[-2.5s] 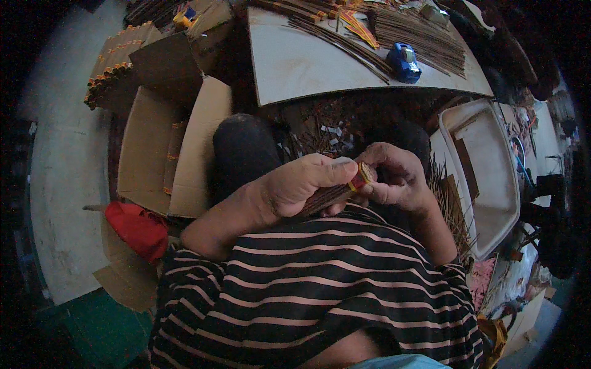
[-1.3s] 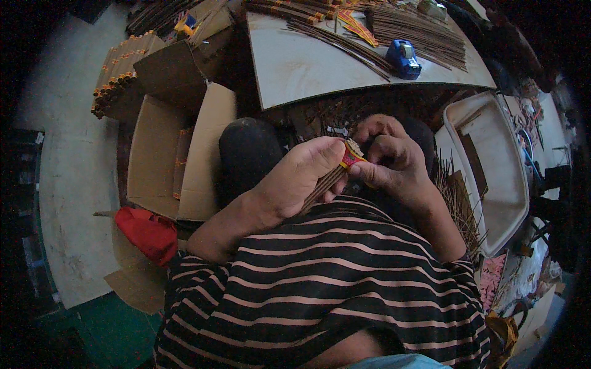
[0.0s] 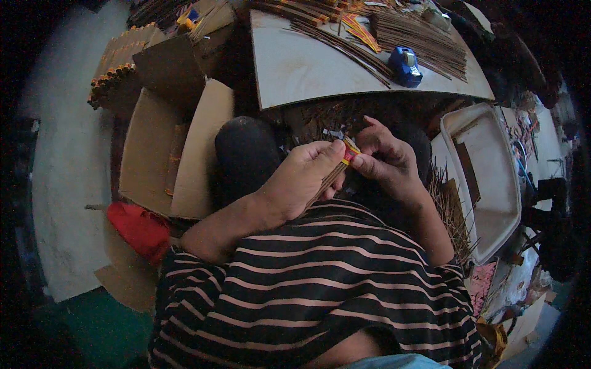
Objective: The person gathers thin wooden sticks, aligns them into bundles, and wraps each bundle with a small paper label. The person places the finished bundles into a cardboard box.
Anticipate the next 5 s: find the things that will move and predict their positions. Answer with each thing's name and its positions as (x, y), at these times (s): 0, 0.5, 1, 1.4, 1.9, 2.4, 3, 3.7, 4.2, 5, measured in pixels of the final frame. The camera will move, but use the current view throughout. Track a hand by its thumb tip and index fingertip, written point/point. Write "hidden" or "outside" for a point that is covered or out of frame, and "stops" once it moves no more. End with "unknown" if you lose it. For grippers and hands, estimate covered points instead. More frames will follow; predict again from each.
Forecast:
bundle of thin wooden sticks: (323, 184) (336, 178) (337, 184) (339, 198) (337, 199) (329, 201) (329, 203) (328, 175) (330, 154) (324, 179)
red and yellow paper label: (349, 153) (347, 145) (356, 155) (369, 170) (360, 169) (365, 177) (367, 187) (355, 153) (350, 128) (361, 136)
left hand: (336, 140)/(347, 165) (343, 144)/(346, 155) (348, 151)/(351, 160) (361, 160)/(364, 178) (360, 161)/(363, 172) (348, 163)/(360, 172) (355, 161)/(364, 182) (346, 138)/(352, 157) (341, 123)/(340, 128) (358, 134)/(364, 143)
right hand: (354, 164)/(365, 159) (357, 161)/(357, 160) (357, 166)/(348, 156) (366, 183)/(357, 166) (367, 172)/(363, 170) (369, 178)/(362, 170) (386, 192)/(376, 181) (388, 171)/(400, 148) (350, 140)/(352, 142) (359, 154)/(365, 129)

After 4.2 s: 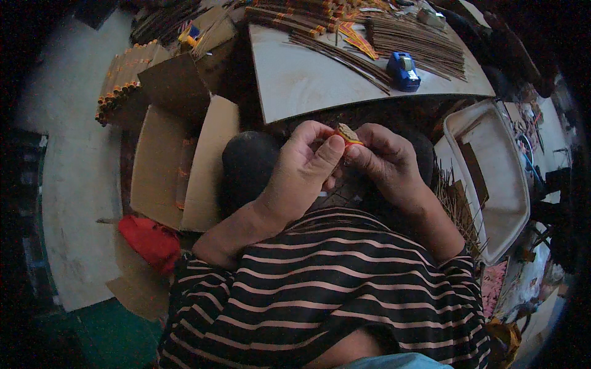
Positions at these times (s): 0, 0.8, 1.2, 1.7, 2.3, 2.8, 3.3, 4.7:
bundle of thin wooden sticks: (331, 166) (325, 190) (337, 162) (363, 86) (370, 91) (369, 92) (365, 76) (310, 179)
red and yellow paper label: (348, 139) (359, 146) (377, 114) (399, 35) (402, 46) (401, 46) (407, 29) (377, 98)
left hand: (339, 136)/(340, 140) (355, 146)/(363, 153) (373, 103)/(375, 132) (395, 30)/(400, 46) (400, 39)/(403, 52) (398, 39)/(401, 53) (404, 21)/(405, 35) (372, 91)/(381, 114)
right hand: (348, 152)/(352, 153) (358, 164)/(363, 140) (374, 127)/(378, 109) (413, 77)/(416, 86) (420, 80)/(419, 84) (415, 92)/(412, 98) (427, 95)/(427, 100) (379, 108)/(389, 116)

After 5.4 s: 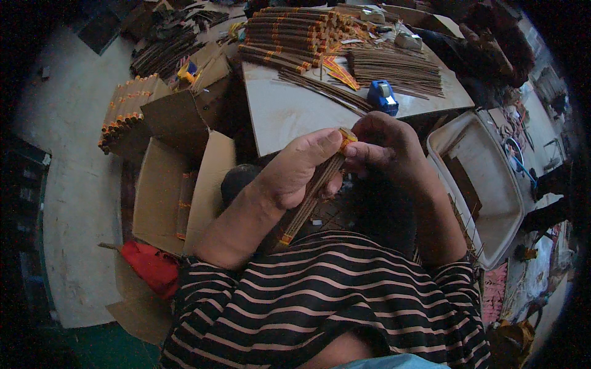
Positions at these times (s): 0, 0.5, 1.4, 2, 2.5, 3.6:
bundle of thin wooden sticks: (305, 210) (305, 213) (306, 216) (307, 219) (304, 213) (323, 100)
red and yellow paper label: (347, 141) (347, 149) (351, 140) (353, 145) (347, 144) (216, 86)
left hand: (334, 127)/(355, 143) (330, 133)/(355, 150) (337, 134)/(350, 152) (341, 136)/(353, 155) (330, 127)/(348, 156) (218, 78)/(238, 72)
right hand: (347, 150)/(355, 142) (352, 159)/(348, 137) (350, 145)/(341, 131) (347, 129)/(342, 132) (355, 148)/(336, 122) (333, 103)/(326, 91)

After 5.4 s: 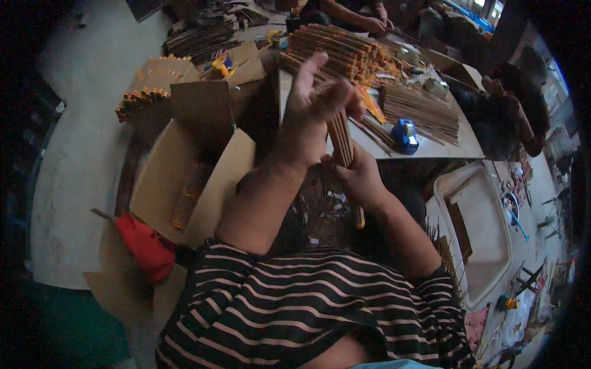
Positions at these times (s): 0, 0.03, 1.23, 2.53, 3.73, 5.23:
bundle of thin wooden sticks: (344, 150) (345, 145) (355, 68) (312, 247) (315, 189) (312, 191)
left hand: (350, 88)/(338, 68) (354, 96)/(339, 71) (369, 68)/(360, 63) (357, 205)/(354, 218) (327, 168)/(331, 184) (325, 169)/(328, 185)
right hand: (324, 165)/(328, 153) (325, 161)/(328, 147) (320, 117)/(325, 89) (363, 205)/(361, 193) (370, 111)/(376, 110) (370, 113)/(378, 109)

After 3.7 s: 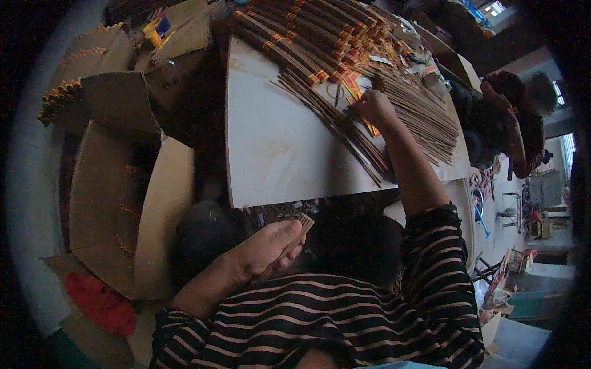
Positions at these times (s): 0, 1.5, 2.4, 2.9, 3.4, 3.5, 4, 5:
bundle of thin wooden sticks: (282, 252) (277, 252) (285, 268) (279, 317) (288, 335) (287, 336) (308, 322) (339, 294)
red and yellow paper label: (353, 89) (352, 93) (386, 86) (339, 278) (334, 296) (333, 296) (336, 294) (352, 299)
left hand: (298, 221)/(302, 242) (294, 220)/(297, 240) (301, 237)/(306, 257) (312, 281)/(314, 289) (328, 297)/(333, 297) (326, 298)/(333, 298) (326, 299)/(331, 301) (346, 309)/(337, 299)
right hand: (353, 106)/(361, 104) (354, 109)/(364, 103) (396, 66)/(393, 65) (346, 276)/(348, 272) (339, 298)/(345, 292) (338, 299)/(344, 293) (336, 297)/(344, 292) (350, 306)/(352, 291)

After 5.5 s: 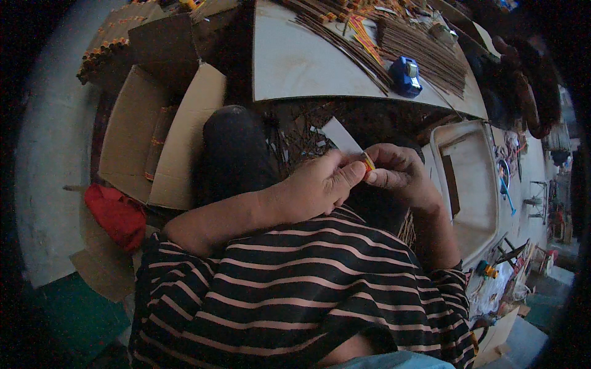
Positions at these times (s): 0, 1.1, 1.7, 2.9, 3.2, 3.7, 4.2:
bundle of thin wooden sticks: (349, 166) (327, 202) (329, 200) (305, 187) (305, 189) (337, 175) (333, 186)
red and yellow paper label: (358, 155) (369, 181) (372, 189) (347, 144) (353, 152) (368, 146) (377, 154)
left hand: (362, 166)/(359, 173) (354, 168)/(358, 193) (360, 162)/(360, 190) (339, 134)/(343, 162) (339, 134)/(351, 168) (365, 150)/(360, 150) (379, 152)/(378, 170)
right hand: (367, 177)/(360, 167) (377, 186)/(367, 172) (386, 198)/(375, 184) (348, 154)/(357, 160) (355, 161)/(352, 140) (363, 163)/(371, 139) (372, 174)/(383, 147)

